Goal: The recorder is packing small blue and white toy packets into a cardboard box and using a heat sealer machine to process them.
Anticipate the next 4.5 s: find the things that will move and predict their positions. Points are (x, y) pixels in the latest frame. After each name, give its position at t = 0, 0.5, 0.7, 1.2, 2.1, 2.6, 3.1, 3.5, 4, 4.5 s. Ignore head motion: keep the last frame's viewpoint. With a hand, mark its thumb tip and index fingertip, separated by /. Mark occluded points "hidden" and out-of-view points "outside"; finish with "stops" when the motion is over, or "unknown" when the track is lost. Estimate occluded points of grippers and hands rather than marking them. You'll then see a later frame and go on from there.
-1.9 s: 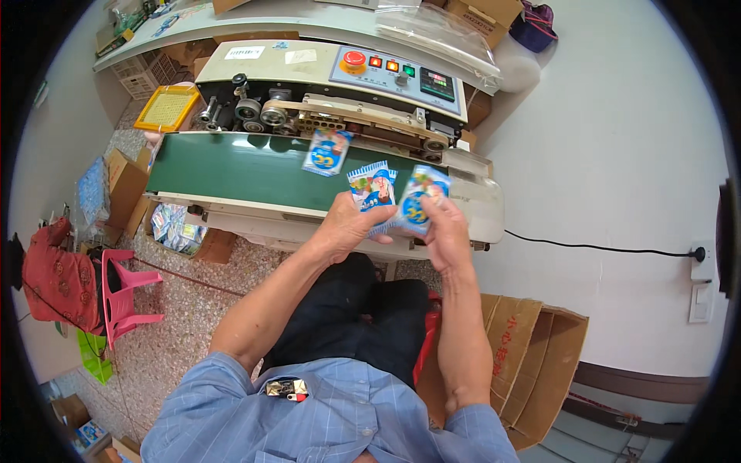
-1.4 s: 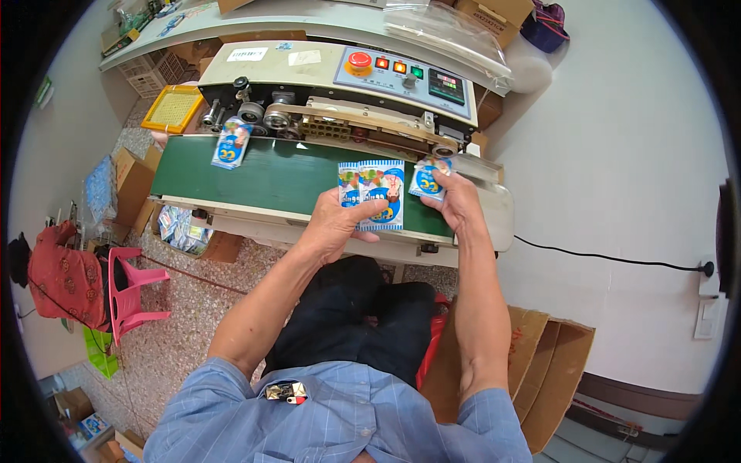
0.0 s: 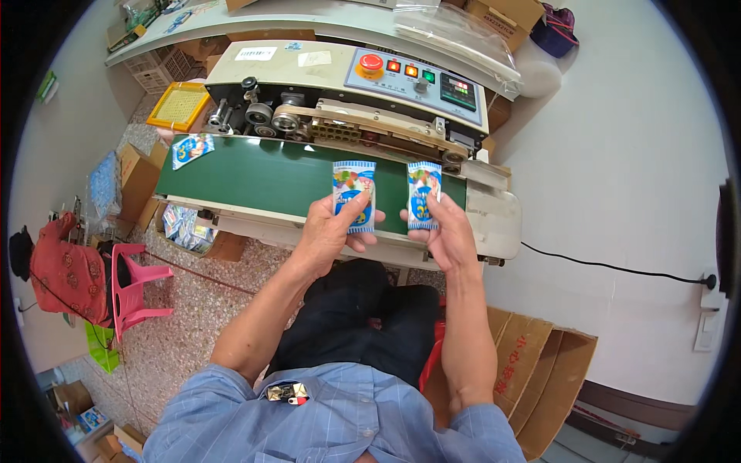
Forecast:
blue and white packet: (424, 194) (399, 233) (405, 255) (472, 200) (333, 160) (333, 160) (333, 160) hidden hidden hidden
blue and white packet: (354, 194) (366, 203) (397, 213) (369, 211) (403, 215) (472, 195) (409, 178) (387, 220) (387, 220) hidden
left hand: (367, 195)/(374, 201) (402, 220)/(394, 211) (411, 224)/(400, 217) (381, 213)/(383, 212) (404, 230)/(409, 232) (405, 267)/(408, 266) (392, 278)/(395, 278) (414, 308)/(414, 308) (392, 293)/(388, 293) (404, 301)/(400, 303)
right hand: (430, 195)/(418, 191) (407, 249)/(422, 219) (392, 254)/(413, 230) (480, 200)/(468, 196) (413, 223)/(401, 217) (476, 192)/(467, 193) (424, 173)/(418, 179) (577, 242)/(580, 247) (512, 374)/(517, 376) (499, 362)/(511, 356)

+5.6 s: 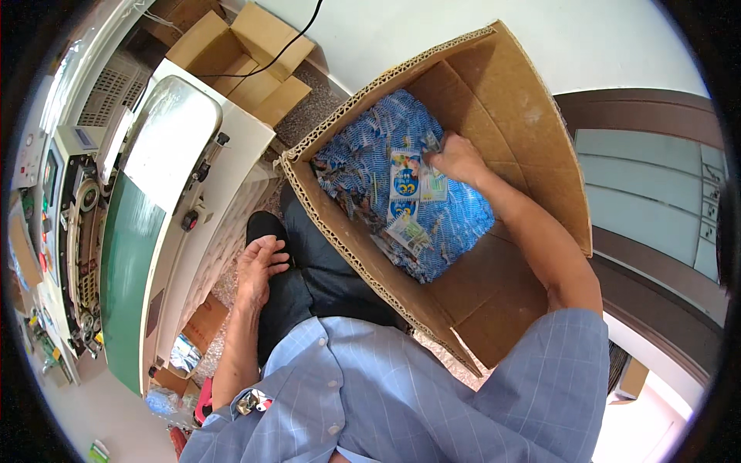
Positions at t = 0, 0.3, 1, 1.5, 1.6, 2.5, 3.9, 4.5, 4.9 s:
blue and white packet with multicolored sticks: (434, 148) (437, 150) (439, 175) (437, 170) (438, 169) (454, 168) (224, 256) (236, 259) (241, 260)
blue and white packet with green sticks: (433, 183) (433, 183) (438, 192) (437, 174) (437, 174) (455, 181) (222, 257) (235, 257) (240, 259)
left hand: (270, 239)/(276, 239) (267, 241)/(273, 241) (268, 242)/(274, 242) (271, 240)/(276, 239) (269, 241)/(275, 240) (276, 253)/(273, 234) (245, 273)/(233, 254) (254, 270)/(245, 257) (257, 269)/(250, 257)
right hand: (426, 154)/(448, 150) (435, 165)/(443, 152) (433, 183)/(438, 181) (427, 185)/(446, 175) (426, 184)/(440, 175) (439, 182)/(448, 164) (424, 186)/(391, 183) (422, 176)/(431, 194) (400, 188)/(411, 192)

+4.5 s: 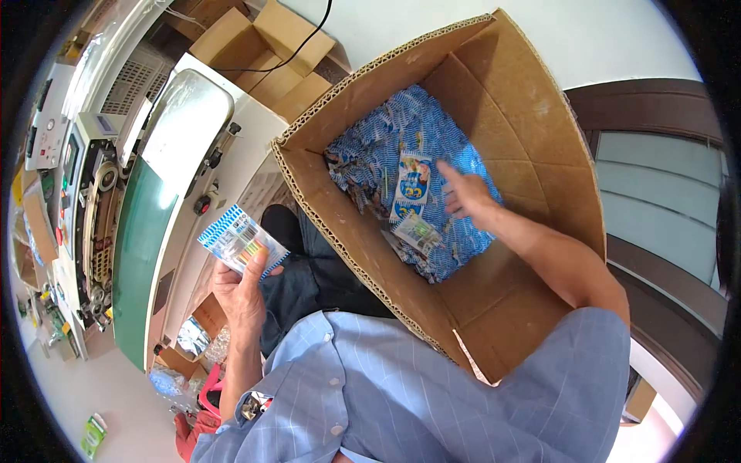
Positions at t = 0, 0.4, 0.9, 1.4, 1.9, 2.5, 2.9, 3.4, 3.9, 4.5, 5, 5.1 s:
blue and white packet with multicolored sticks: (243, 243) (248, 245) (238, 239) (263, 298) (262, 303) (186, 275) (200, 262) (192, 265) hidden hidden hidden hidden
blue and white packet with green sticks: (240, 240) (246, 241) (231, 233) (254, 290) (248, 286) hidden hidden hidden hidden hidden hidden hidden
blue and white packet: (413, 179) (418, 184) (487, 132) (228, 451) (215, 408) (220, 269) (236, 250) (232, 252) (325, 430) (225, 446) (206, 416) (208, 398)
blue and white packet: (406, 210) (413, 208) (450, 175) outside (191, 432) hidden hidden hidden hidden hidden hidden hidden
blue and white packet with green sticks: (417, 233) (417, 233) (417, 233) (417, 233) (417, 233) (417, 233) (420, 230) (449, 172) (353, 286) (269, 317) (260, 298) (257, 271)
left hand: (259, 254)/(252, 241) (262, 254)/(257, 241) (255, 247)/(250, 227) (312, 339)/(316, 278) (317, 330)/(312, 289) (228, 272)/(216, 249) (243, 258)/(234, 237) (248, 264)/(245, 243) (345, 347)/(357, 322) (340, 345)/(337, 328) (302, 325)/(296, 303) (290, 322)/(283, 299)
right hand: (436, 173)/(446, 192) (414, 184)/(426, 190) (484, 130)/(487, 108) (338, 322)/(334, 253) (326, 333)/(326, 243) (447, 253)/(459, 230) (428, 249)/(437, 237) (474, 197)/(469, 190) (458, 287)/(456, 258) (285, 352)/(259, 310) (282, 309)/(255, 280) (288, 297)/(260, 245)

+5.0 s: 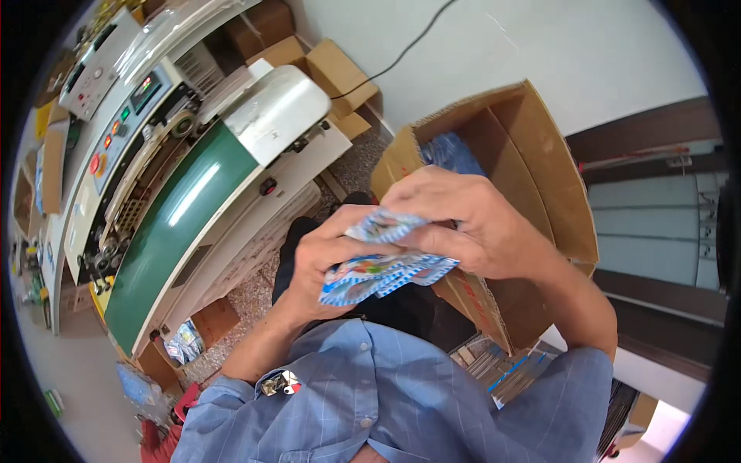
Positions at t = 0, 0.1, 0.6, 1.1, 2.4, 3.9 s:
blue and white packet: (376, 278) (353, 279) (292, 274) (302, 268) (438, 338) (402, 401)
blue and white packet with green sticks: (386, 227) (365, 221) (289, 229) (305, 228) (475, 305) (412, 372)
thin green stick: hidden hidden hidden hidden (562, 368) (432, 403)
left hand: (388, 279)/(395, 250) (374, 278)/(380, 250) (329, 267)/(324, 247) (334, 270)/(332, 250) (452, 342)/(472, 319) (401, 391)/(414, 384)
right hand: (410, 230)/(392, 206) (429, 211)/(402, 182) (421, 211)/(432, 215) (421, 202)/(430, 200) (557, 376)/(589, 349) (452, 400)/(458, 400)

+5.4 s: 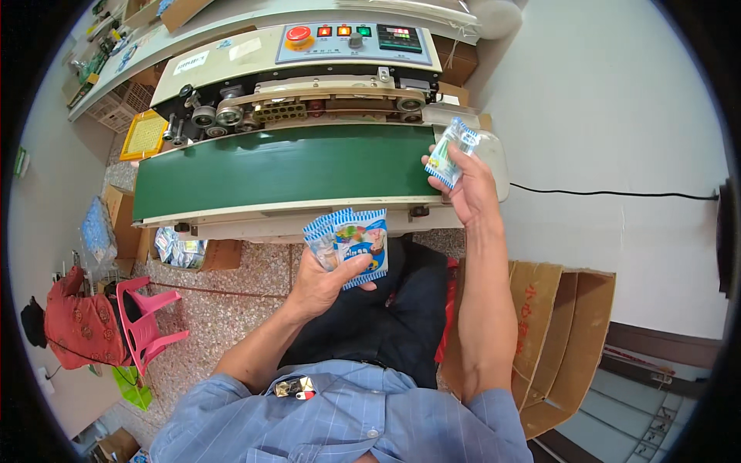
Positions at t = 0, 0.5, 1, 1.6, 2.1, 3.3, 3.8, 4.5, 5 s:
blue and white packet with multicolored sticks: (325, 244) (309, 220) (293, 196) (312, 178) (318, 174) (435, 149) (366, 135) stops
blue and white packet with green sticks: hidden hidden hidden (308, 173) (312, 170) (358, 177) (368, 185) (418, 135) (331, 131)
blue and white packet: (361, 245) (356, 223) (354, 185) (427, 137) (325, 124) (325, 124) hidden hidden hidden
blue and white packet: (351, 244) (334, 222) (320, 195) (353, 178) (362, 168) (271, 138) (271, 138) hidden hidden
blue and white packet with green sticks: (453, 153) (417, 134) (301, 133) (301, 133) (301, 133) hidden hidden hidden hidden
left hand: (366, 258)/(370, 238) (353, 231)/(351, 209) (342, 197)/(338, 179) (348, 185)/(349, 173) (350, 181)/(349, 167) (374, 184)/(383, 183) (381, 199)/(384, 199) (397, 257)/(403, 258) (431, 275)/(431, 277)
right hand: (455, 142)/(443, 139) (414, 125)/(408, 129) (390, 173)/(370, 171) (430, 138)/(424, 139) (390, 150)/(374, 153) (438, 152)/(429, 149) (406, 131)/(398, 136) (420, 131)/(414, 134) (431, 105)/(436, 118)

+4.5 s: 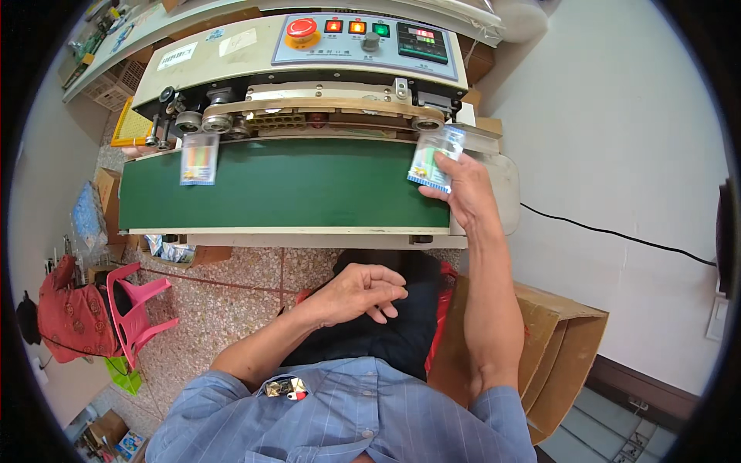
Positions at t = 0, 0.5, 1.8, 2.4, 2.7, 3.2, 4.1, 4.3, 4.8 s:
blue and white packet with green sticks: (435, 159) (339, 170) hidden hidden hidden hidden hidden hidden hidden
bunch of blue and white packets: hidden hidden hidden hidden (459, 302) (518, 345) (482, 299) (420, 253) (342, 217)
blue and white packet: hidden hidden hidden hidden hidden (519, 349) (522, 326) (488, 275) (460, 165)
left hand: (399, 289)/(404, 287) (430, 305)/(429, 303) (403, 268)/(397, 263) (403, 269)/(396, 266) (409, 272)/(403, 266) (436, 267)/(432, 256) (502, 345)/(507, 309) (458, 292)/(459, 261) (356, 234)/(370, 210)
right hand: (437, 153)/(430, 153) (462, 147)/(463, 157) (455, 317)/(471, 308) (453, 313)/(456, 297) (464, 318)/(466, 306) (522, 340)/(522, 330) (537, 332)/(526, 299) (475, 284)/(463, 262) (456, 167)/(450, 161)

